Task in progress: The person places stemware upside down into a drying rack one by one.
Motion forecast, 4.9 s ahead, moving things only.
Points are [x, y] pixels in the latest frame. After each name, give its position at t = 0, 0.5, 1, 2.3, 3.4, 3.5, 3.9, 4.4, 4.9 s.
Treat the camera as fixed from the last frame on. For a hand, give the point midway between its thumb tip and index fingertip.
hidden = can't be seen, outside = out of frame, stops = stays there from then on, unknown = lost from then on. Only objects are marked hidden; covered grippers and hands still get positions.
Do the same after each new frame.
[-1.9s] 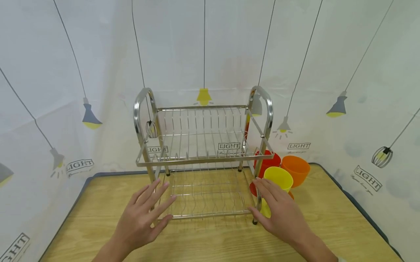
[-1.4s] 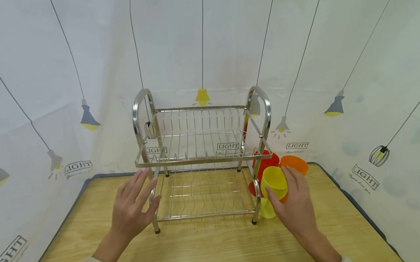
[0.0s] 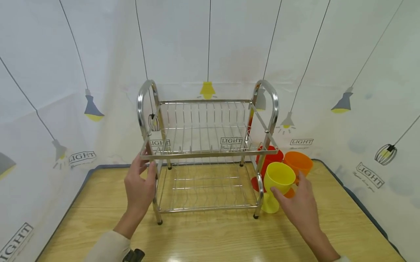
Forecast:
yellow plastic goblet: [278, 183] [278, 183] [277, 183] [285, 184] [278, 192] [276, 193] [269, 194] [260, 194] [251, 195]
right hand: [282, 176] [278, 177] [278, 177] [287, 176] [280, 175] [279, 176] [274, 175] [265, 176] [255, 178]

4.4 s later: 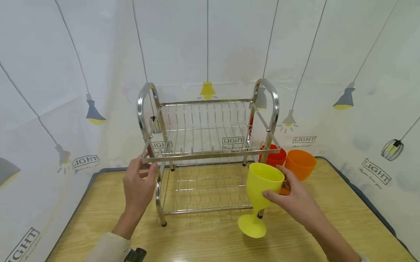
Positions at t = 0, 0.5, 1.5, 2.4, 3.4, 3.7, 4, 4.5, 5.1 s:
yellow plastic goblet: [262, 194] [252, 195] [232, 194] [224, 186] [210, 205] [211, 205] [211, 204] [211, 195] [209, 191]
left hand: [156, 157] [155, 159] [182, 166] [184, 162] [197, 172] [199, 177] [204, 185] [201, 178] [199, 179]
right hand: [268, 175] [258, 178] [244, 181] [237, 185] [220, 211] [219, 213] [218, 215] [222, 208] [230, 197]

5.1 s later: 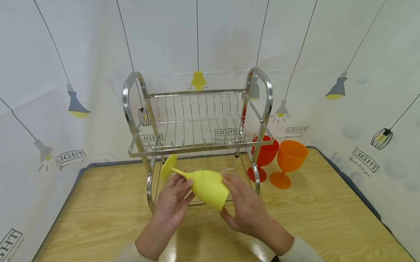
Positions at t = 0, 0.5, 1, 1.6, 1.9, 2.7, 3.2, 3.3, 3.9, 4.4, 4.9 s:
yellow plastic goblet: [202, 185] [205, 184] [205, 184] [210, 186] [213, 191] [244, 181] [250, 168] [250, 164] [261, 151] [272, 134] [268, 115]
left hand: [191, 173] [199, 177] [208, 182] [213, 186] [215, 188] [179, 173] [166, 168] [165, 167] [153, 159] [150, 155] [149, 152]
right hand: [223, 191] [223, 185] [222, 183] [222, 183] [224, 183] [234, 185] [237, 177] [238, 175] [246, 162] [257, 150] [256, 131]

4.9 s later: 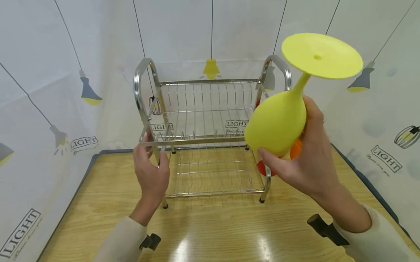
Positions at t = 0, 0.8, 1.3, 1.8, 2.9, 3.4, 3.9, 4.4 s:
yellow plastic goblet: [287, 108] [274, 91] [263, 88] [258, 82] [244, 96] [246, 99] stops
right hand: [274, 125] [265, 106] [257, 101] [253, 95] [244, 106] stops

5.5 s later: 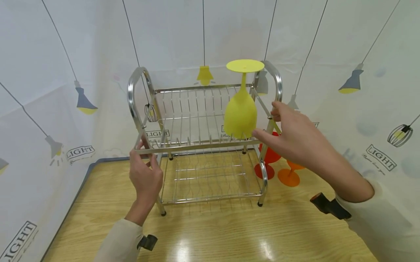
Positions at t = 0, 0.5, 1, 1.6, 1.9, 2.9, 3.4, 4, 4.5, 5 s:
orange plastic goblet: [293, 167] [293, 167] [293, 167] [293, 167] [293, 167] [293, 167] [293, 167] [297, 157] [295, 160] [290, 158]
right hand: [259, 122] [267, 121] [283, 120] [292, 127] [296, 133] [304, 145] [305, 148] [301, 149] stops

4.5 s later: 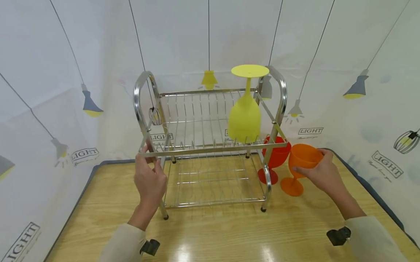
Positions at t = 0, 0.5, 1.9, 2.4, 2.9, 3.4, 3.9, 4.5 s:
orange plastic goblet: [302, 165] [299, 164] [279, 167] [275, 170] [276, 174] [270, 176] [264, 176] [257, 176]
right hand: [303, 157] [303, 155] [294, 157] [289, 158] [284, 160] [278, 162] [273, 161] [263, 161]

